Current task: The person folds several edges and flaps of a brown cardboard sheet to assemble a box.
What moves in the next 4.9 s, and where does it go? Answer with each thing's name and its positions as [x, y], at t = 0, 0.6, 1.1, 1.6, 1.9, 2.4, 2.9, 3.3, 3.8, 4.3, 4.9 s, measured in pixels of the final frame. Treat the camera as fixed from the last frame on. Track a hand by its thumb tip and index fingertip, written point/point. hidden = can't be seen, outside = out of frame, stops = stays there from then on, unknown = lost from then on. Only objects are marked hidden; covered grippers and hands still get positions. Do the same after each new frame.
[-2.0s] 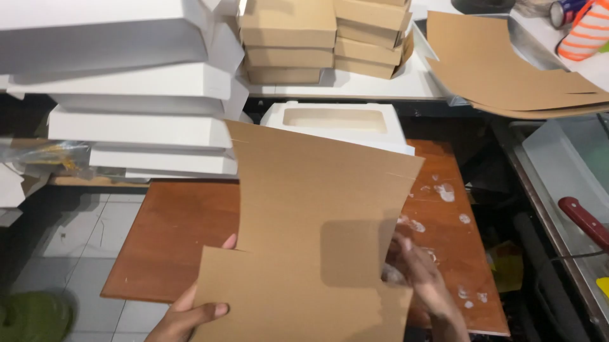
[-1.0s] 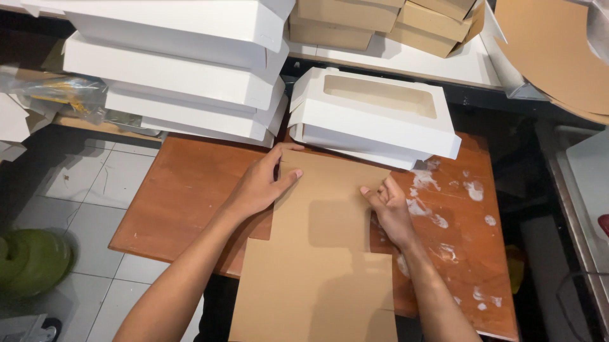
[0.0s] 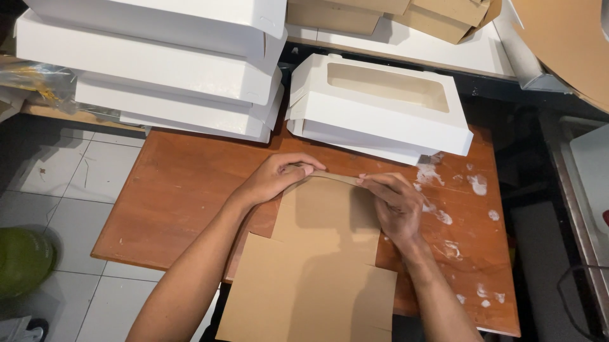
brown die-cut cardboard sheet: [319, 255] [327, 252] [326, 252] [324, 251] [326, 256] [318, 259] [332, 256] [329, 253] [322, 261] [313, 270] [327, 265]
left hand: [311, 171]/[324, 165] [315, 181]/[325, 169] [322, 182]/[323, 176] [318, 176]/[322, 178] [310, 169]/[318, 170] [312, 168]/[326, 165] [315, 175]/[326, 168] [318, 180]/[326, 169] [314, 182]/[319, 179] [314, 188]/[314, 190] [320, 182]/[313, 182]
right hand: [374, 183]/[360, 183] [363, 194]/[355, 174] [352, 191]/[346, 178] [358, 188]/[349, 181] [372, 162]/[361, 181] [361, 179]/[353, 171] [365, 174]/[356, 177] [352, 184]/[349, 174] [351, 183]/[349, 186] [338, 189]/[338, 191] [353, 185]/[360, 191]

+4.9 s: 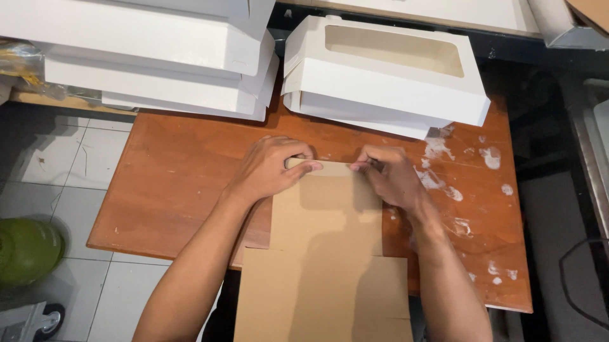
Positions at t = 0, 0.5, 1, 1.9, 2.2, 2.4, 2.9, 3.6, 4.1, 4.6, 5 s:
brown die-cut cardboard sheet: [325, 252] [329, 252] [321, 259] [336, 249] [324, 241] [324, 239] [325, 235] [320, 238] [328, 241] [318, 240] [327, 252]
left hand: [315, 165]/[308, 165] [307, 160]/[299, 169] [322, 174]/[317, 171] [312, 161]/[312, 159] [340, 163]/[346, 151] [343, 155]/[346, 150] [332, 153]/[330, 153] [327, 146]/[325, 152] [301, 138]/[305, 135] [296, 132]/[311, 125] [308, 150]/[322, 138]
right hand: [352, 166]/[359, 172] [361, 160]/[359, 168] [335, 172]/[340, 184] [370, 156]/[369, 170] [366, 156]/[360, 161] [369, 154]/[360, 156] [373, 153]/[368, 161] [373, 164]/[370, 135] [385, 150]/[383, 145] [385, 163]/[380, 154] [372, 165]/[360, 166]

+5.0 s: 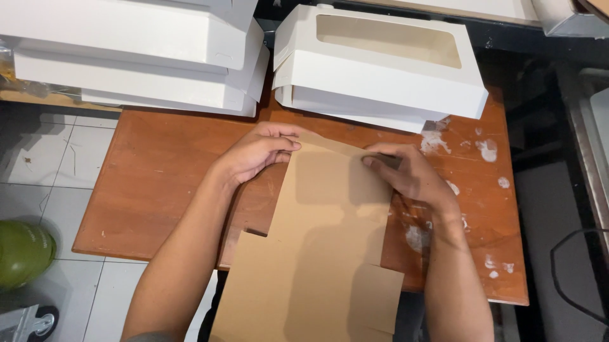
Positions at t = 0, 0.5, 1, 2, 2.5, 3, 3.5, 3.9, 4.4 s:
brown die-cut cardboard sheet: [322, 249] [324, 256] [327, 251] [316, 251] [316, 246] [314, 249] [325, 245] [336, 231] [326, 235]
left hand: [300, 145]/[315, 133] [298, 145]/[314, 147] [313, 160]/[331, 141] [314, 148]/[327, 137] [305, 136]/[315, 135] [307, 142]/[317, 143] [308, 143]/[319, 136] [311, 149]/[328, 137] [314, 156]/[323, 147]
right hand: [366, 160]/[354, 161] [366, 161]/[356, 157] [371, 156]/[359, 150] [362, 159]/[353, 159] [395, 162]/[375, 136] [385, 159]/[386, 154] [377, 149]/[370, 154] [375, 149]/[364, 141] [365, 159]/[349, 147]

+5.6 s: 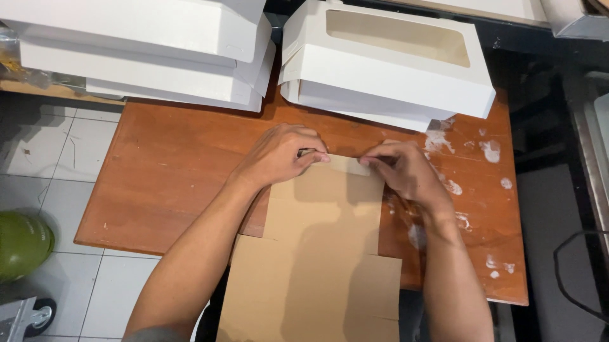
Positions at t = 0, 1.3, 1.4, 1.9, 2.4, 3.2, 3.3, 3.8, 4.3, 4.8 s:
brown die-cut cardboard sheet: [320, 245] [332, 235] [327, 233] [329, 242] [336, 239] [335, 230] [341, 227] [341, 231] [342, 239] [305, 246]
left hand: [324, 157]/[319, 161] [320, 138]/[334, 131] [326, 142]/[335, 125] [339, 154]/[354, 139] [330, 139]/[333, 144] [299, 129]/[305, 126] [281, 130]/[290, 139] [293, 145]/[304, 145] [331, 162]/[349, 153] [327, 179]/[338, 164]
right hand: [366, 163]/[360, 164] [374, 163]/[376, 158] [373, 164]/[374, 157] [355, 165]/[349, 155] [353, 167]/[340, 156] [371, 160]/[370, 159] [384, 162]/[381, 169] [412, 183]/[407, 179] [451, 207]/[410, 150] [376, 181]/[357, 150]

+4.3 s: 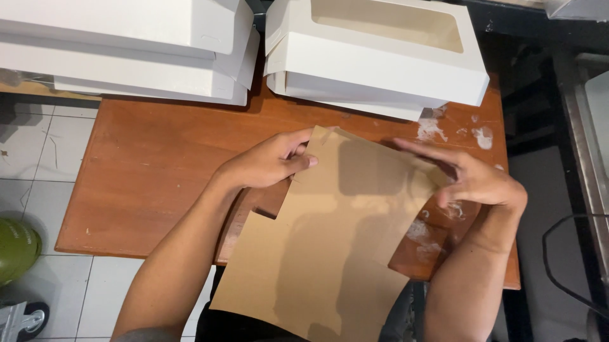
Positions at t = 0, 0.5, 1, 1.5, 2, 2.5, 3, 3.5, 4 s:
brown die-cut cardboard sheet: [329, 237] [292, 245] [263, 192] [267, 203] [268, 207] [267, 201] [262, 200] [257, 197] [287, 234]
left hand: [315, 159]/[333, 148] [312, 176]/[323, 159] [322, 155]/[324, 139] [321, 160]/[321, 151] [328, 159]/[325, 158] [330, 162]/[331, 158] [331, 188]/[330, 168] [329, 181]/[329, 164] [322, 172]/[317, 163]
right hand: [438, 202]/[396, 142] [362, 176]/[342, 145] [365, 152]/[368, 148] [366, 147]/[361, 141] [365, 146]/[357, 140] [351, 160]/[347, 151] [351, 166]/[348, 161] [349, 169]/[345, 160] [380, 241]/[408, 211]

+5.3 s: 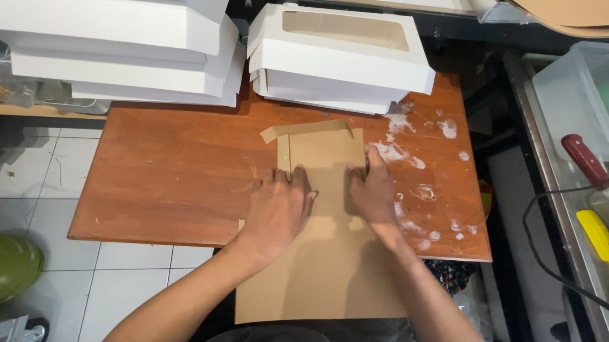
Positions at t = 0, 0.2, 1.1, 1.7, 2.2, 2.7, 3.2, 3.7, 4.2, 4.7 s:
brown die-cut cardboard sheet: [322, 223] [332, 221] [370, 204] [365, 209] [366, 209] [364, 208] [360, 207] [357, 208] [357, 203] [360, 204]
left hand: [311, 195]/[294, 171] [309, 171]/[304, 149] [302, 148]/[316, 140] [313, 160]/[313, 155] [319, 163]/[321, 157] [327, 161]/[322, 163] [306, 169]/[307, 155] [308, 158]/[307, 165] [291, 178]/[301, 168] [302, 186]/[305, 165]
right hand: [347, 168]/[346, 156] [354, 161]/[350, 146] [333, 161]/[324, 148] [352, 163]/[347, 153] [345, 159]/[344, 158] [339, 161]/[335, 157] [340, 157]/[337, 155] [326, 173]/[315, 167] [319, 183]/[309, 163] [312, 187]/[312, 165]

